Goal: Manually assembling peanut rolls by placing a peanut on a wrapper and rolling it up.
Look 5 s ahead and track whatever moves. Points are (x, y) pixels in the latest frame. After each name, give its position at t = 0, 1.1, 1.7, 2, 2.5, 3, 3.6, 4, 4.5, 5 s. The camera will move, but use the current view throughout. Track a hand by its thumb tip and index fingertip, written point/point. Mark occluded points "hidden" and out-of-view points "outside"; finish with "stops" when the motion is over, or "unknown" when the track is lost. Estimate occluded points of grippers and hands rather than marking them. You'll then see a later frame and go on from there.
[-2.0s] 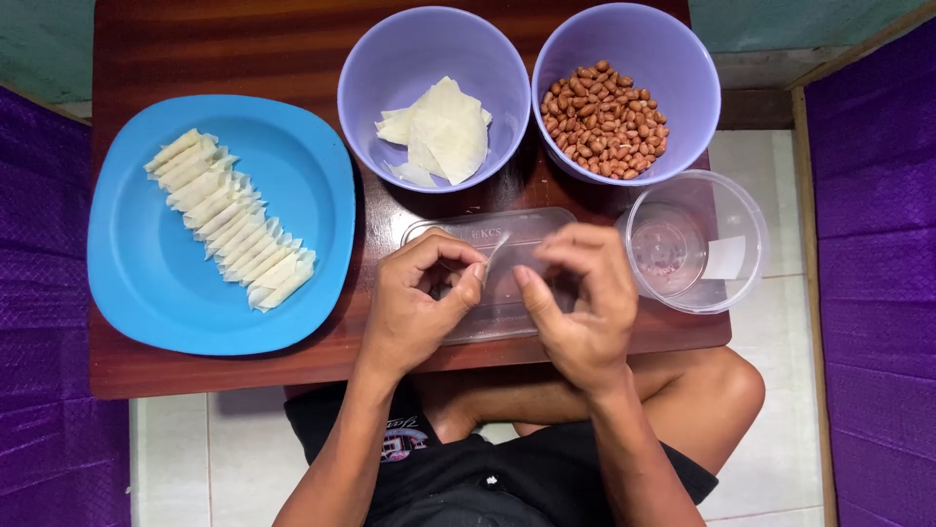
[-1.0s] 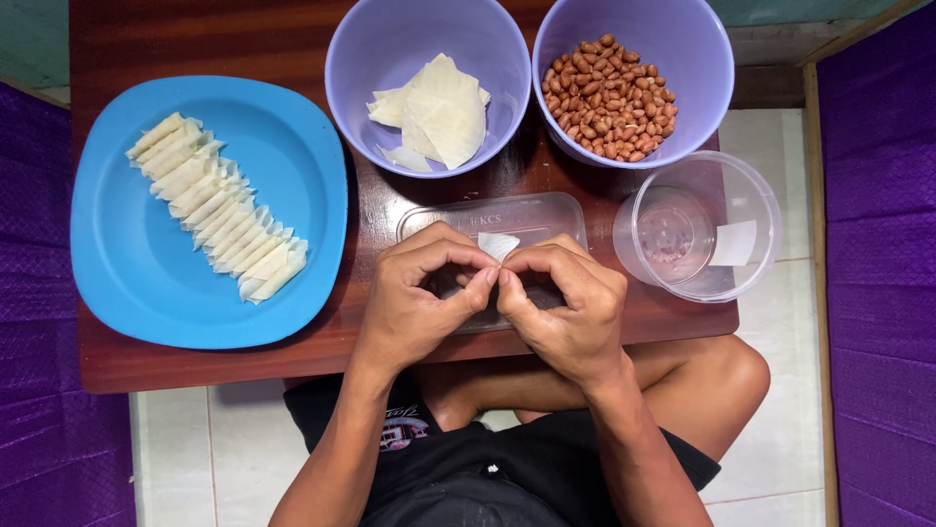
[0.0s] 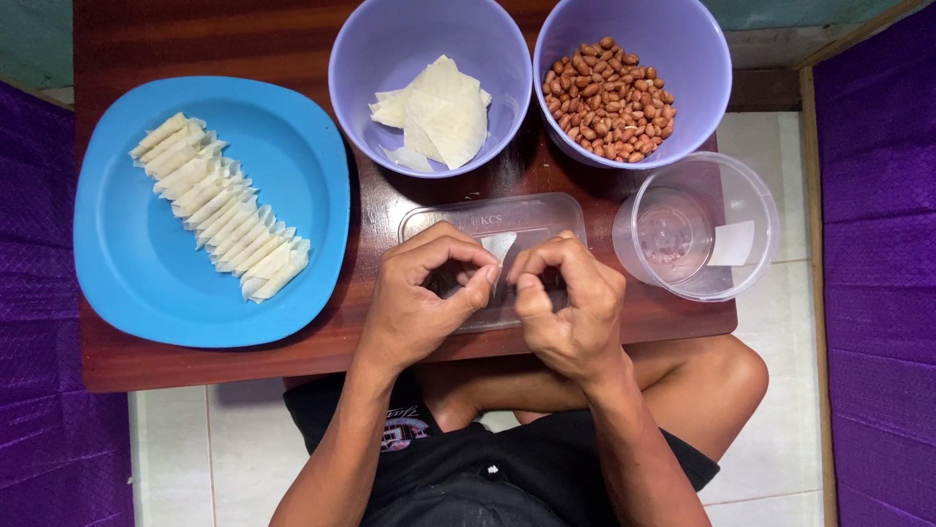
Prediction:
thin white pastry wrapper: (497, 246) (499, 294) (509, 284) (510, 249) (501, 256) (504, 264) (522, 270) stops
left hand: (499, 272)/(499, 269) (477, 290)/(479, 289) (483, 282)/(488, 284) (481, 265)/(497, 258) (475, 276)/(476, 255) (483, 285)/(480, 267) (594, 180)/(594, 136) (589, 169)/(586, 147) stops
right hand: (523, 269)/(525, 285) (521, 275)/(528, 222) (526, 275)/(541, 229) (535, 264)/(538, 234) (516, 272)/(512, 265) (518, 270)/(509, 265) (646, 137)/(648, 93) (628, 110)/(619, 87) (761, 73)/(736, 58) (672, 124)/(663, 126)

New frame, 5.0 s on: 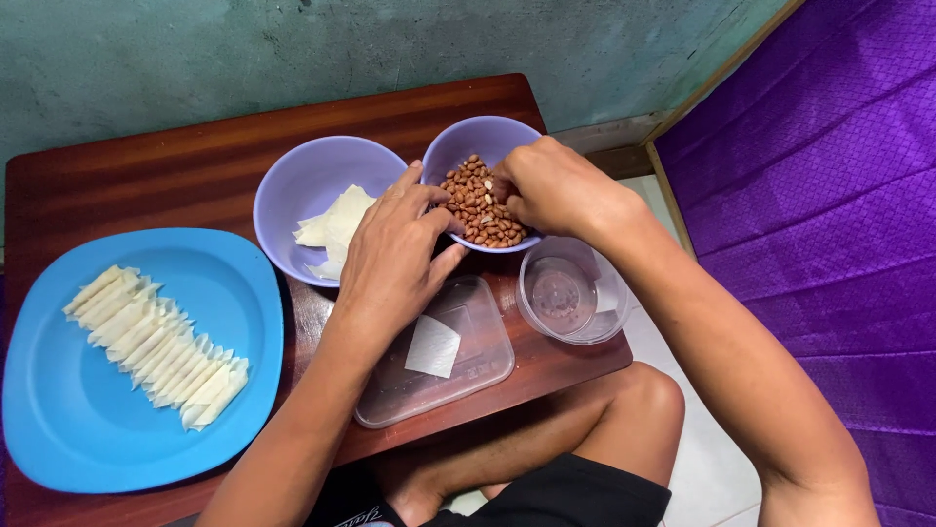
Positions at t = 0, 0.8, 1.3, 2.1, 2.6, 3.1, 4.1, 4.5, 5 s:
thin white pastry wrapper: (433, 347) (433, 347) (433, 347) (433, 347) (433, 347) (421, 332) stops
left hand: (459, 250)/(454, 238) (461, 250)/(455, 237) (460, 252)/(455, 240) (462, 252)/(455, 239) (439, 243)/(448, 215) (413, 377)/(416, 369) (408, 374)/(408, 365) (411, 370)/(410, 364) (410, 367)/(408, 363)
right hand: (512, 205)/(508, 207) (524, 185)/(521, 182) (520, 174)/(520, 177) (481, 184)/(482, 179) (488, 312)/(471, 295) (433, 364)/(421, 371) (419, 363)/(418, 361) (417, 360)/(421, 358) (422, 368)/(418, 362)

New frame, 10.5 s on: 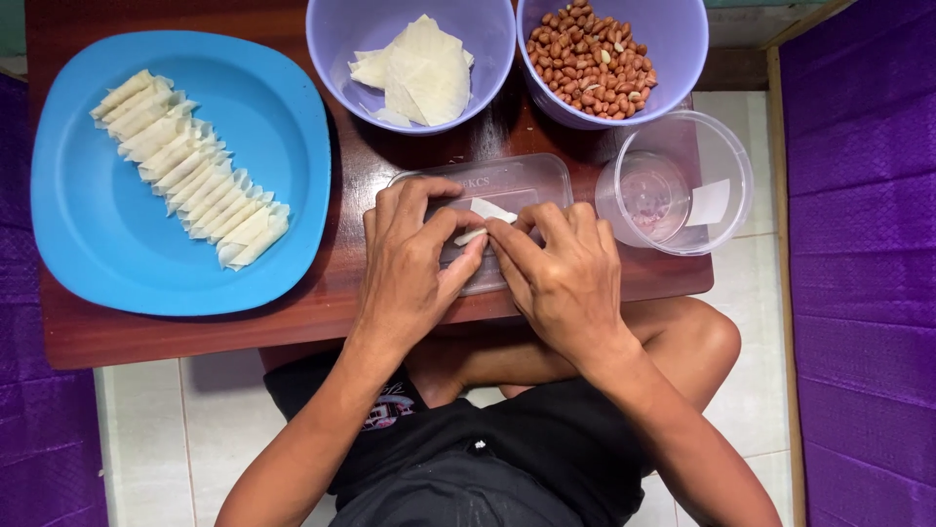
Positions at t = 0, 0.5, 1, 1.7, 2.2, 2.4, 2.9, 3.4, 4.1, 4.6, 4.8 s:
thin white pastry wrapper: (487, 218) (485, 217) (484, 215) (469, 217) (524, 246) (520, 248) (507, 229) (507, 226) (494, 263) (498, 262) (507, 269)
left hand: (484, 240)/(478, 230) (482, 237)/(475, 230) (478, 232)/(472, 224) (445, 212)/(449, 192) (514, 255)/(518, 227) (512, 256)/(521, 233) (512, 250)/(508, 235) (516, 247)/(507, 234) (525, 287)/(501, 229) (518, 282)/(519, 260) (501, 259)/(504, 246)
right hand: (495, 233)/(490, 231) (496, 231)/(487, 225) (500, 230)/(484, 220) (491, 212)/(488, 212) (521, 250)/(513, 267) (520, 255)/(518, 258) (517, 248)/(510, 227) (523, 245)/(515, 235) (519, 269)/(487, 264) (510, 272)/(494, 276) (516, 278)/(500, 285)

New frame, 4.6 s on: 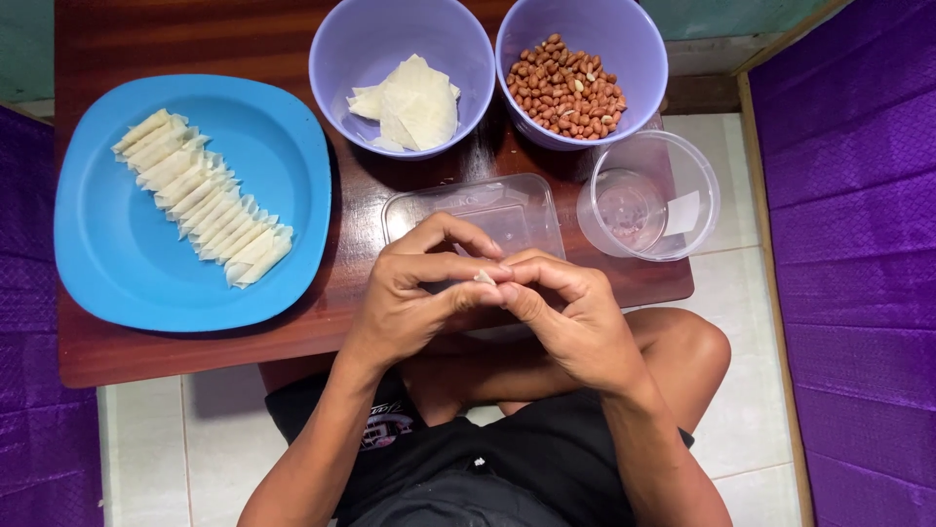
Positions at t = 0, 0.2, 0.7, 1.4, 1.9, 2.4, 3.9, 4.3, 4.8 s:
thin white pastry wrapper: (484, 278) (492, 284) (521, 277) (542, 262) (519, 286) (509, 307) (192, 174) (140, 184) (156, 201)
left hand: (503, 296)/(504, 275) (486, 275)/(489, 263) (492, 266)/(501, 267) (527, 286)/(529, 285) (525, 282)/(536, 272) (519, 275)/(521, 275) (2, 247)/(45, 247) (7, 197)/outside (82, 215)/(70, 200)
right hand: (496, 286)/(481, 291) (501, 292)/(487, 299) (524, 281)/(512, 293) (542, 269)/(531, 268) (523, 289)/(514, 292) (517, 300)/(509, 308) (163, 188)/(155, 179) (144, 163)/(110, 168) (166, 202)/(142, 199)

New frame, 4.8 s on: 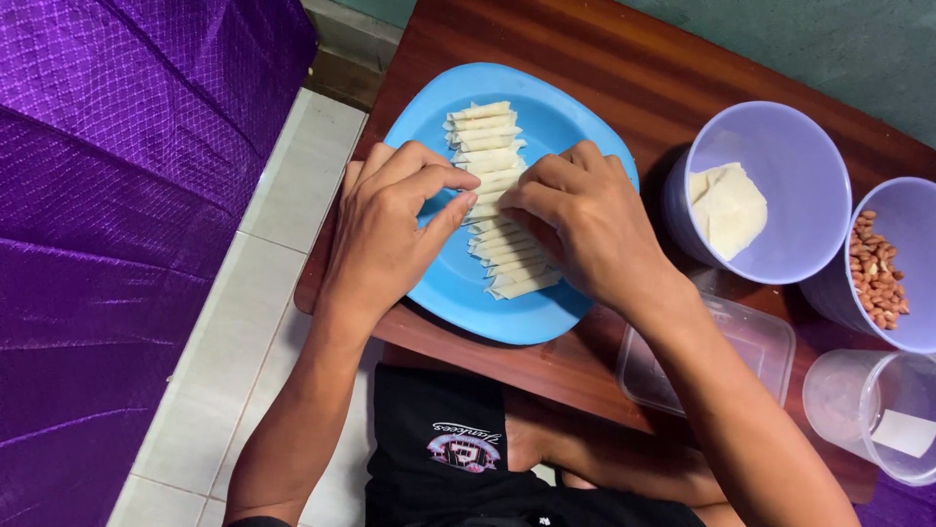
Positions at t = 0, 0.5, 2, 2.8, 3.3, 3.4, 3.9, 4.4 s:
thin white pastry wrapper: (488, 199) (492, 212) (501, 223) (501, 223) (501, 223) (501, 223) (501, 223) (491, 238)
thin white pastry wrapper: (733, 209) (733, 209) (717, 219) (804, 327) (792, 378) (781, 379) (752, 229) (752, 229)
left hand: (468, 200)/(471, 185) (478, 218)/(478, 204) (740, 251)/(733, 238) (807, 348)/(819, 301) (823, 386)/(845, 354) (787, 374)/(802, 345) (469, 251)/(482, 234) (475, 255)/(483, 247)
right hand: (525, 217)/(511, 206) (521, 210)/(507, 203) (781, 243)/(777, 223) (883, 388)/(879, 370) (835, 384)/(881, 353) (819, 382)/(851, 356) (774, 206)/(788, 177) (517, 245)/(512, 243)

